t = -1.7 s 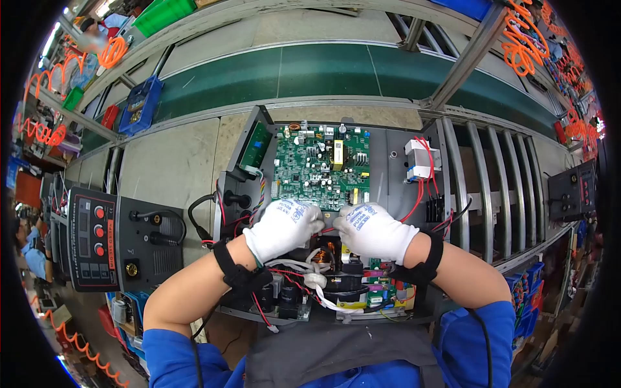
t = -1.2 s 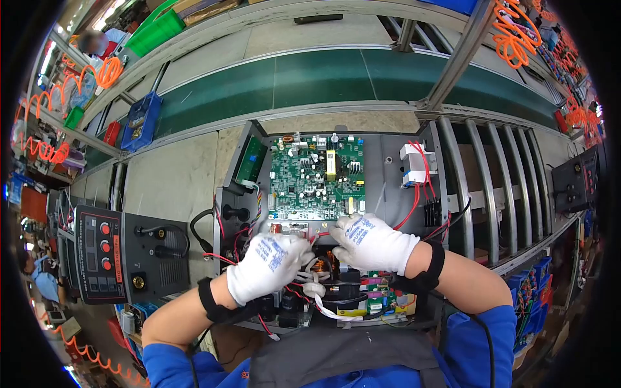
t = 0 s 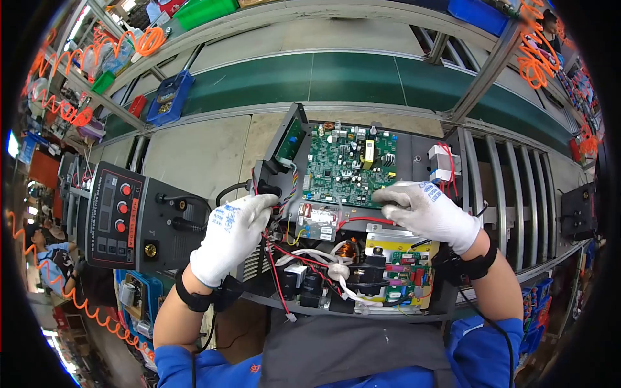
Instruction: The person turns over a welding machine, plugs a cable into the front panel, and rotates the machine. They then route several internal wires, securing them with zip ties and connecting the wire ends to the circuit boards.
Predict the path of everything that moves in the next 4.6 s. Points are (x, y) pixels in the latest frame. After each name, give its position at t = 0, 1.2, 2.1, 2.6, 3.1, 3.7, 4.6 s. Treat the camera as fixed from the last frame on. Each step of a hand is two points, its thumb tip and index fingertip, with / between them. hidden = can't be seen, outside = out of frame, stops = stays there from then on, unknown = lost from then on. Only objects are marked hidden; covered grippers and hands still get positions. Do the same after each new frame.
twisted red-black wire with white plug: (276, 207) hidden (265, 179) (244, 180) (216, 233) (292, 171) (282, 182)
thin red wire with small plug: hidden (360, 281) (373, 250) (370, 250) (370, 243) stops
left hand: (267, 212)/(272, 200) (268, 226)/(277, 198) (254, 204)/(266, 198) (235, 199)/(253, 195) (208, 239)/(219, 229) (297, 165)/(300, 165) (300, 228)/(297, 210)
right hand: (386, 211)/(376, 198) (357, 224)/(341, 216) (345, 200)/(349, 195) (344, 200)/(347, 198) (284, 212)/(284, 206) (292, 216)/(274, 166) (337, 178)/(330, 172)

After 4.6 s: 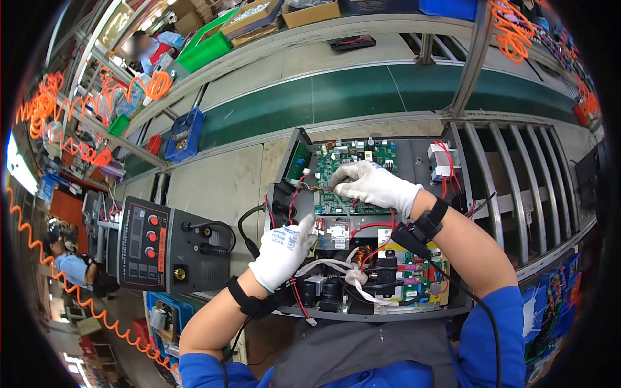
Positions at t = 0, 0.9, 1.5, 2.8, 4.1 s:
twisted red-black wire with white plug: (293, 201) (312, 194) (317, 198) (330, 183) (312, 201)
left hand: (313, 239)/(308, 223) (312, 232)/(300, 234) (318, 230)/(308, 230) (323, 196)/(322, 186) (315, 174)/(304, 177)
right hand: (338, 190)/(333, 185) (351, 198)/(342, 193) (352, 195)/(343, 191) (292, 154)/(290, 150) (442, 173)/(433, 162)

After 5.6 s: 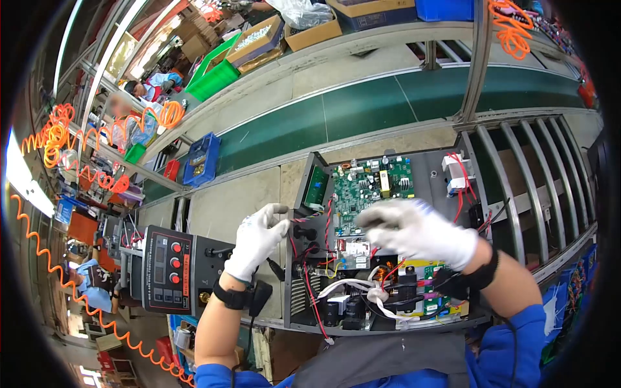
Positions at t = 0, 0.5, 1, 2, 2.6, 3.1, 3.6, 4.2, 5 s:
black sleeved cable with white plug: (495, 215) (495, 215) (495, 215) (495, 215) (495, 215) (495, 215) (495, 215) (436, 216) (340, 243)
left hand: (296, 227)/(290, 213) (338, 222)/(342, 200) (325, 226)/(323, 217) (336, 221)/(329, 220) (333, 217)/(326, 215) (334, 220)/(325, 216) (333, 222)/(327, 220) (345, 282)/(347, 257) (316, 270)/(311, 240)
right hand: (371, 235)/(364, 224) (354, 215)/(353, 222) (416, 155)/(406, 152) (407, 171)/(398, 169) (411, 165)/(403, 161) (422, 155)/(414, 151) (497, 231)/(493, 208) (431, 194)/(426, 159) (298, 248)/(301, 243)

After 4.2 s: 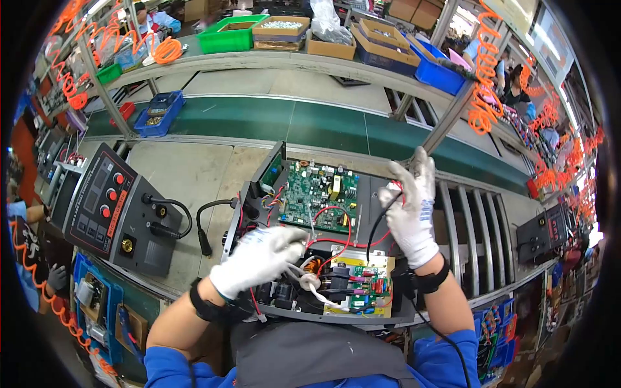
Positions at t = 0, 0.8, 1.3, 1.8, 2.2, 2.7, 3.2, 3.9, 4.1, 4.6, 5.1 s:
long red wire with white plug: (254, 299) (254, 299) (254, 299) (254, 299) (254, 299) (254, 299) (270, 265) (254, 237) (208, 175) (202, 174) (260, 178)
black sleeved cable with white plug: (378, 220) (299, 214) (267, 215) (262, 217) (266, 216) hidden hidden hidden hidden hidden hidden
left hand: (298, 250)/(302, 229) (282, 226)/(279, 201) (247, 225)/(251, 209) (235, 240)/(239, 221) (253, 226)/(248, 212) (230, 246)/(223, 208) (251, 247)/(242, 205) (247, 242)/(244, 235) (210, 205)/(222, 216) (225, 179)/(239, 175) (259, 194)/(268, 185)
right hand: (386, 194)/(392, 165) (282, 195)/(279, 195) (263, 211)/(265, 213) (268, 216)/(270, 213) (261, 205)/(266, 214) (283, 211)/(288, 207) (280, 209)/(285, 204) (277, 217)/(272, 205) (273, 226)/(268, 212) (278, 238)/(269, 212) (260, 153)/(260, 157)

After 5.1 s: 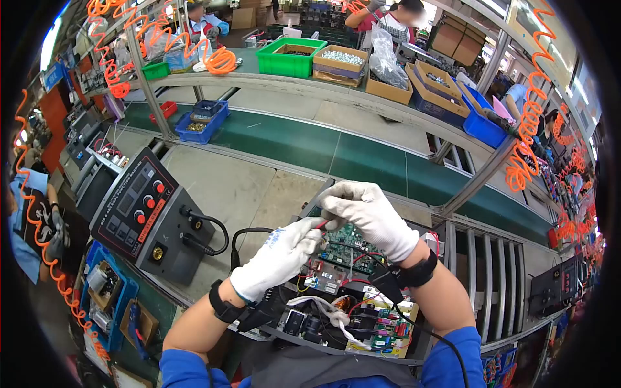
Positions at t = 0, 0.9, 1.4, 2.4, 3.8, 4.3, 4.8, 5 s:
long red wire with white plug: (320, 225) (323, 237) (318, 237) (333, 228) (389, 213) (398, 217) (435, 189) (427, 185)
left hand: (315, 239)/(323, 229) (301, 248)/(294, 254) (307, 247)/(303, 248) (317, 247)/(306, 235) (336, 200)/(333, 200) (334, 204)/(331, 202) (406, 206)/(405, 202) (395, 195)/(398, 194)
right hand: (327, 204)/(323, 204) (323, 237)/(320, 238) (315, 243)/(312, 237) (322, 217)/(321, 214) (400, 228)/(395, 229) (400, 233)/(397, 235) (422, 206)/(416, 193) (411, 202)/(411, 182)

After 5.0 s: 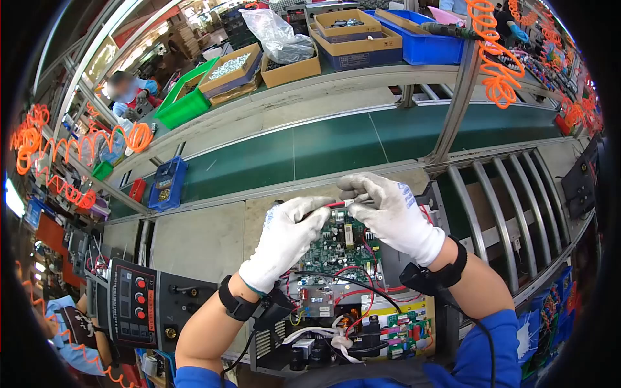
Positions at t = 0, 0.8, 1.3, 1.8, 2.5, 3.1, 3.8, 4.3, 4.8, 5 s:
long red wire with white plug: (334, 205) (286, 246) (287, 243) (284, 244) (292, 229) stops
red-blue wire with white plug: (367, 242) (367, 242) (367, 242) (367, 242) (365, 226) (288, 247) (334, 208) (343, 209) stops
left hand: (327, 210)/(335, 203) (296, 215)/(296, 213) (292, 214)/(296, 212) (298, 214)/(299, 213) (377, 201)/(378, 198) (251, 265)/(252, 242) (256, 245)/(245, 216) (276, 276)/(254, 237) stops
right hand: (352, 208)/(341, 183) (482, 189)/(484, 171) (481, 205)/(484, 190) (464, 211)/(466, 197) (474, 228)/(471, 212) (310, 309)/(293, 267) (319, 218)/(323, 208) (331, 212)/(339, 208) (333, 207)/(335, 203) (334, 205)/(335, 202)

